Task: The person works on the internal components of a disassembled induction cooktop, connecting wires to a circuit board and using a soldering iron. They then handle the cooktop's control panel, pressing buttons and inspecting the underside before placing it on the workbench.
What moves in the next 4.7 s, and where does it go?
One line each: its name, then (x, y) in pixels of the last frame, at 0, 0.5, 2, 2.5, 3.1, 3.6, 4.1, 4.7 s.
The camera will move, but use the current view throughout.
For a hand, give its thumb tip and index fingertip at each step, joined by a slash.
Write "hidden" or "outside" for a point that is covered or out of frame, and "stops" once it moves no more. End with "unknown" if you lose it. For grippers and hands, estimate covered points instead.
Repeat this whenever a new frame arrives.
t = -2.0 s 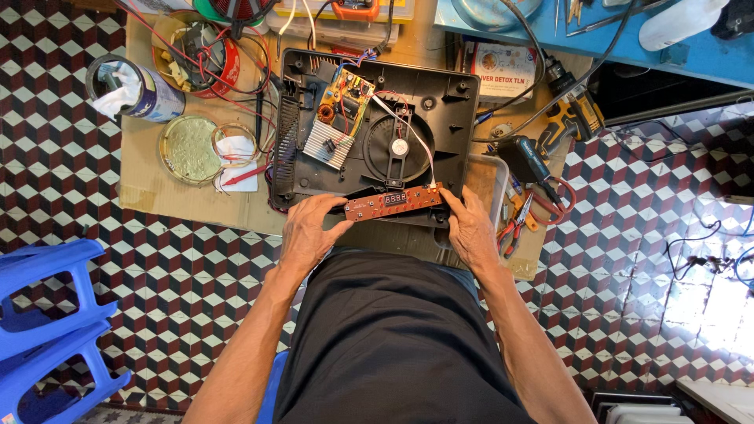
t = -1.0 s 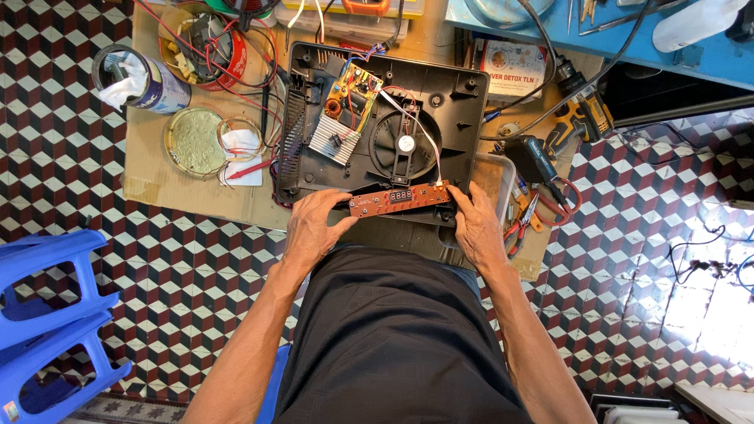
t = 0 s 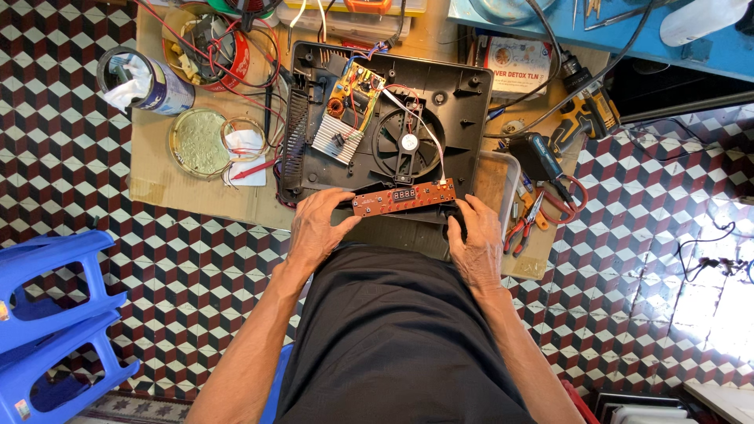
red display circuit board: (404, 198) (404, 198) (404, 200) (405, 202) (405, 204) (385, 217) hidden hidden
left hand: (357, 222)/(350, 194) (356, 220)/(350, 194) (358, 219)/(348, 195) (359, 221)/(348, 197) (359, 225)/(349, 202) (287, 160)/(287, 163) outside outside
right hand: (452, 221)/(460, 200) (452, 222)/(461, 201) (461, 218)/(465, 201) (464, 219)/(464, 199) (461, 223)/(461, 198) (419, 211)/(420, 181) (266, 83)/(265, 48) (267, 47)/(267, 20)

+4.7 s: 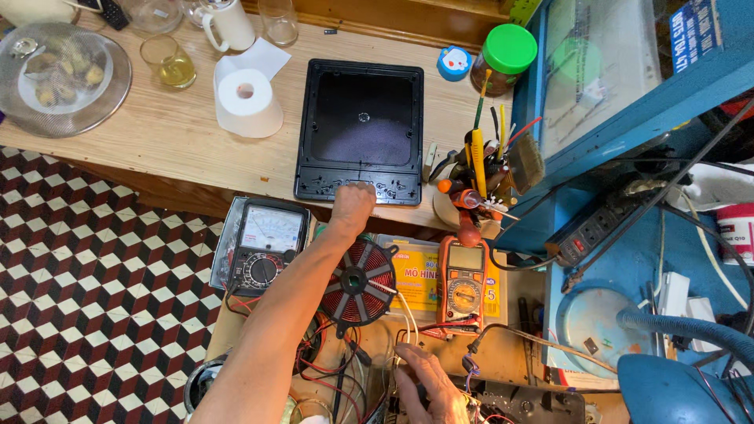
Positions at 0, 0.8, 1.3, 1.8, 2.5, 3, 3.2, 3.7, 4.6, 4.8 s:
black induction cooktop top panel: (360, 130) (360, 106) (357, 69) (273, 76) outside outside outside outside outside outside
left hand: (361, 207)/(366, 196) (358, 151)/(366, 130) (357, 82)/(354, 70) (204, 144)/(203, 117) outside outside outside outside outside outside
right hand: (401, 373)/(400, 348) (412, 379)/(411, 349) (410, 392)/(412, 366) (413, 418)/(400, 391) outside outside outside outside outside outside

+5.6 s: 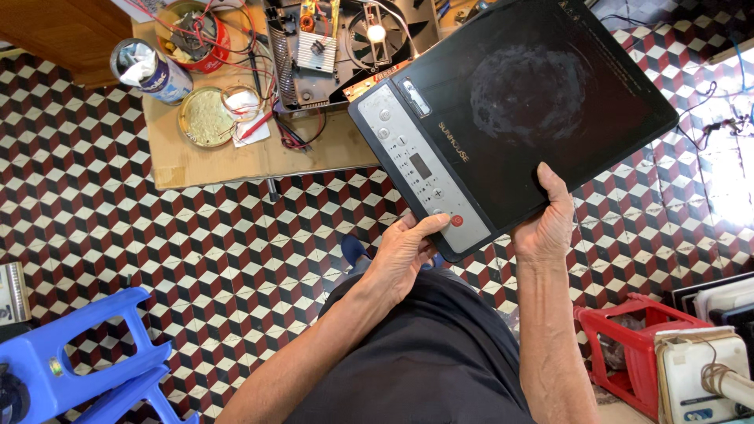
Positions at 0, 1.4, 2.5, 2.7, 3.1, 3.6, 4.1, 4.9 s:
black induction cooktop top panel: (512, 120) (478, 122) (496, 121) (689, 95) (628, 190) (594, 168) (570, 159) (577, 167)
left hand: (441, 217)/(444, 213) (393, 210)/(399, 208) (422, 159)/(425, 96) (525, 259)/(582, 194) (588, 333)/(657, 285) (405, 160)/(417, 149) (411, 167)/(416, 164) (414, 175)/(421, 177)
right hand: (541, 169)/(539, 153) (526, 151)/(517, 144) (573, 160)/(545, 143) unknown

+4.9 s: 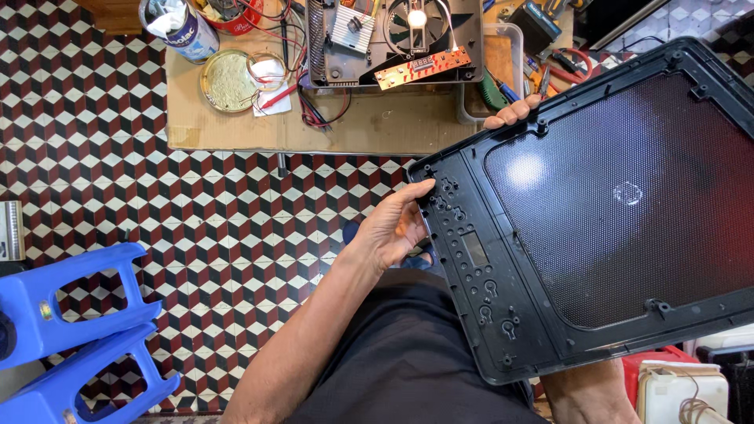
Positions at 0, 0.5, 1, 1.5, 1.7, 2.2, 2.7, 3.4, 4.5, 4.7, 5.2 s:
black induction cooktop top panel: (598, 210) (598, 207) (602, 212) (603, 210) (603, 209) (607, 213) (622, 218) (630, 219) (640, 216) (671, 224) (458, 175)
left hand: (428, 184)/(433, 187) (427, 183)/(429, 185) (432, 184)/(432, 187) (430, 183)/(432, 185) (428, 182)/(431, 183) (436, 183)/(449, 193) (478, 239)/(490, 251) (475, 342)/(473, 286) (481, 362)/(491, 286) (531, 327)/(540, 277) (346, 254)/(316, 214)

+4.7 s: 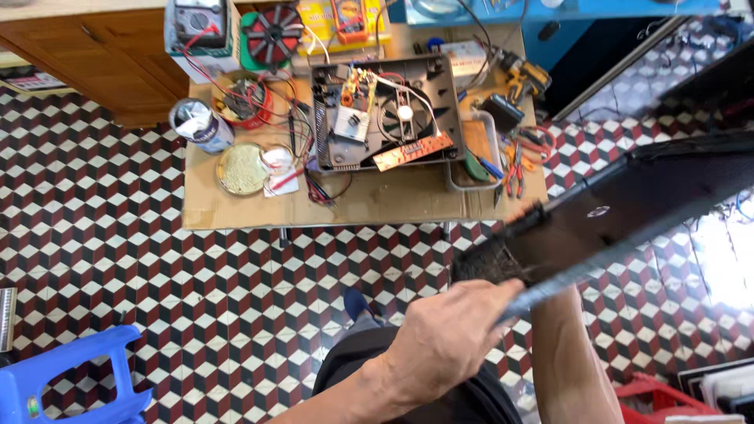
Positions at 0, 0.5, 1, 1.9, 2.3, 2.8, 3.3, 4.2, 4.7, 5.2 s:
black induction cooktop top panel: (601, 224) (444, 212) (346, 160) (311, 115) (311, 118) (313, 113) (314, 109) (316, 109) (315, 105) (294, 62)
left hand: (517, 323)/(515, 278) (356, 284)/(326, 254) (277, 235)/(274, 238) (280, 177)/(274, 191) (285, 179)/(277, 196) (288, 186)/(282, 199) (288, 185)/(280, 200) (290, 183)/(284, 196) (282, 175)/(281, 187) (246, 131)/(247, 136)

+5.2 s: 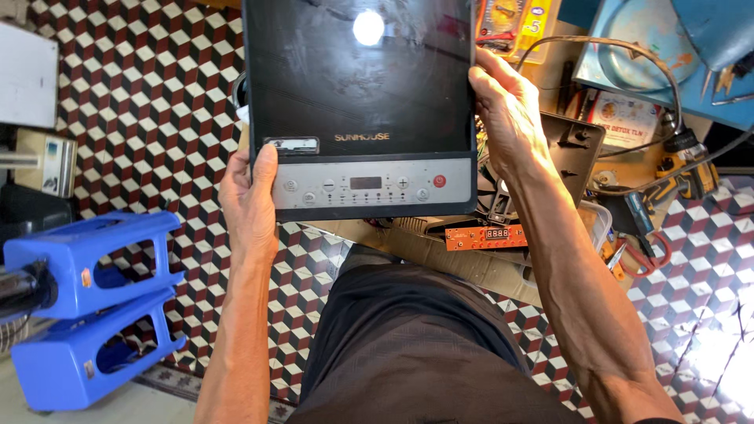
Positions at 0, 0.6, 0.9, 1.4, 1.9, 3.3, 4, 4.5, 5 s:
black induction cooktop top panel: (360, 80) outside outside outside outside outside outside outside hidden
left hand: (266, 152)/(269, 150) outside outside outside outside outside outside outside outside
right hand: (473, 72)/(457, 46) outside (425, 44)/(433, 43) (444, 24)/(459, 19) (421, 18)/(441, 8) (450, 170)/(461, 163) (461, 160)/(470, 153) (484, 188)/(489, 179) (604, 296)/(620, 293)

